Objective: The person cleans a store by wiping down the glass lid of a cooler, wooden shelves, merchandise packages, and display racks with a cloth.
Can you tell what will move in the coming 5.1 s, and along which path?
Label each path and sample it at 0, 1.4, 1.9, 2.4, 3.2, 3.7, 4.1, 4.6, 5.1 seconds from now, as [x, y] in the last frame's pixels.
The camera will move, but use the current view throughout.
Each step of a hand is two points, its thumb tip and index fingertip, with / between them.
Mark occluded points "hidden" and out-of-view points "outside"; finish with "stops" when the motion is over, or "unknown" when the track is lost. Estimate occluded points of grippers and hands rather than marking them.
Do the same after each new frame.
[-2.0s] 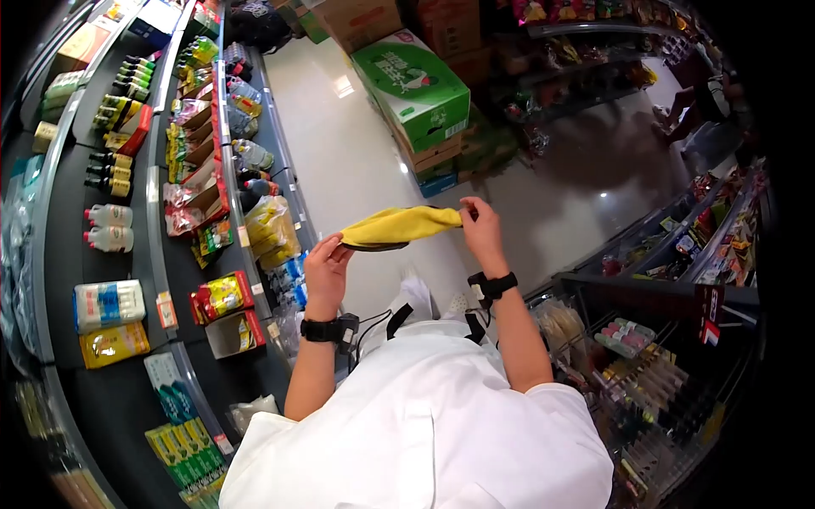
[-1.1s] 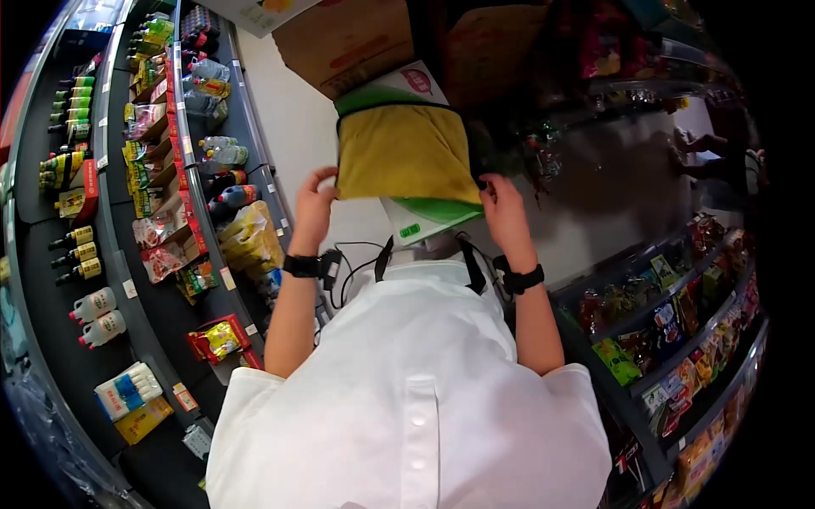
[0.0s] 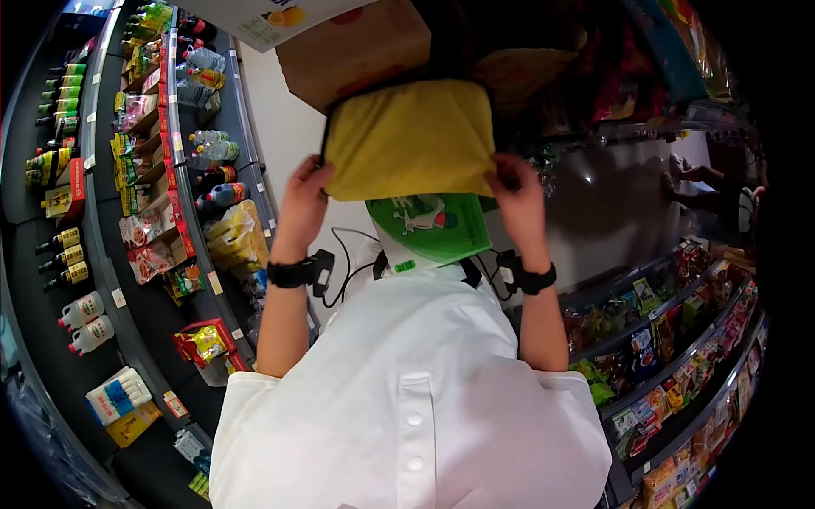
yellow cloth with black trim: [410, 139] [412, 188] [423, 218] [426, 217] [423, 213] [420, 211] [421, 209] [419, 208] [422, 202]
left hand: [331, 171]/[336, 165] [339, 223]/[340, 220] [352, 208]/[350, 196] [351, 194]/[350, 188] [352, 196]/[353, 191] [354, 187]/[351, 178] [365, 191]/[363, 179] [356, 177]/[351, 181] [356, 177]/[351, 176]
right hand: [491, 178]/[497, 161] [488, 225]/[491, 205] [488, 192]/[490, 177] [477, 170]/[483, 162] [466, 159]/[470, 153] [474, 158]/[477, 152] [472, 161]/[472, 156] [478, 158]/[479, 152] [484, 149]/[485, 149]

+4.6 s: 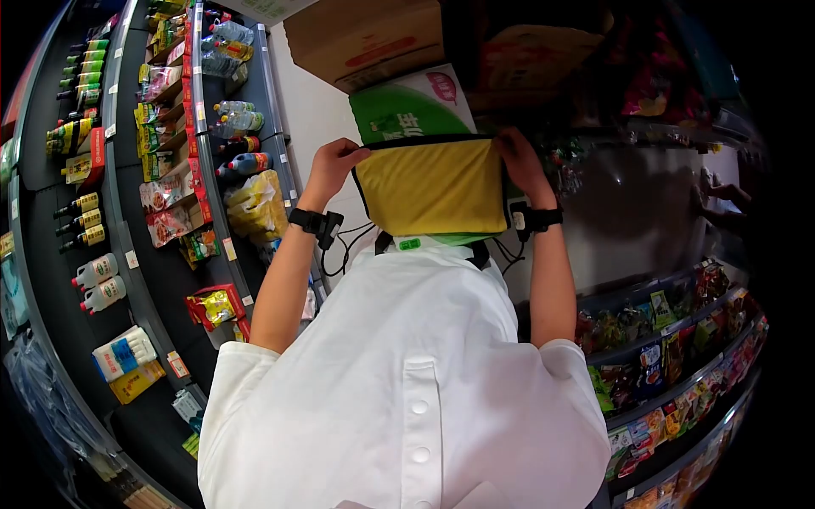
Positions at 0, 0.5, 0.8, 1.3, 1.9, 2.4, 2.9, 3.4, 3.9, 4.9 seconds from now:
yellow cloth with black trim: [430, 187] [434, 182] [421, 112] [421, 148] [430, 183] [427, 123] [434, 164] [430, 167] [423, 136] [414, 108]
left hand: [367, 151]/[362, 155] [367, 151]/[362, 150] [323, 133]/[317, 127] [360, 198]/[357, 189] [335, 141]/[334, 136] [353, 174]/[354, 159] [361, 155]/[362, 153] [408, 190]/[407, 159] [413, 161]/[412, 125] [401, 128]/[394, 95]
right hand: [496, 141]/[498, 135] [502, 132]/[503, 132] [528, 98]/[531, 87] [508, 186]/[495, 169] [554, 138]/[545, 112] [525, 170]/[515, 155] [512, 147]/[505, 136] [455, 175]/[464, 137] [427, 147]/[438, 105] [411, 117]/[422, 81]

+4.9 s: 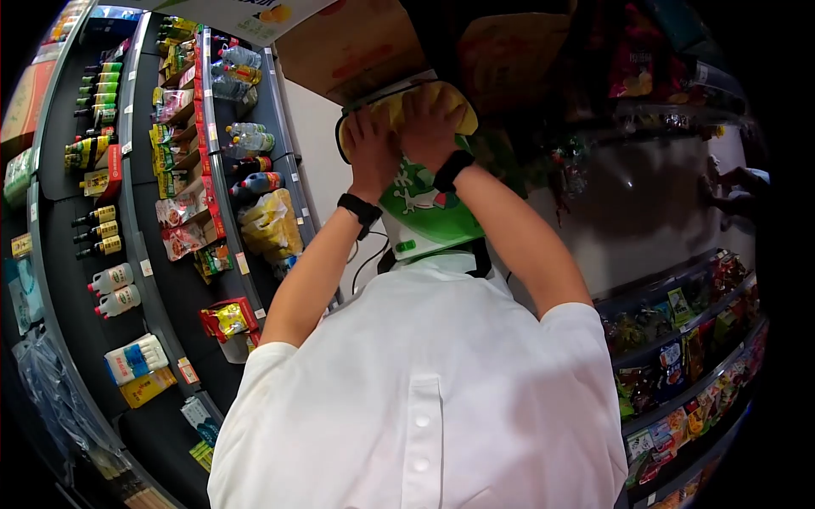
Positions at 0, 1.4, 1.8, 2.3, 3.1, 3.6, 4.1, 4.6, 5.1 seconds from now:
yellow cloth with black trim: [402, 115] [420, 317] [425, 395] [394, 464] [400, 504] outside outside outside outside
left hand: [392, 134]/[382, 103] [415, 289]/[429, 285] [436, 385]/[441, 380] [407, 466]/[409, 467] outside/[411, 508] outside outside outside outside
right hand: [401, 123]/[409, 88] [428, 312]/[433, 309] [416, 402]/[428, 398] [382, 464]/[388, 458] [391, 501]/[392, 498] outside outside outside outside

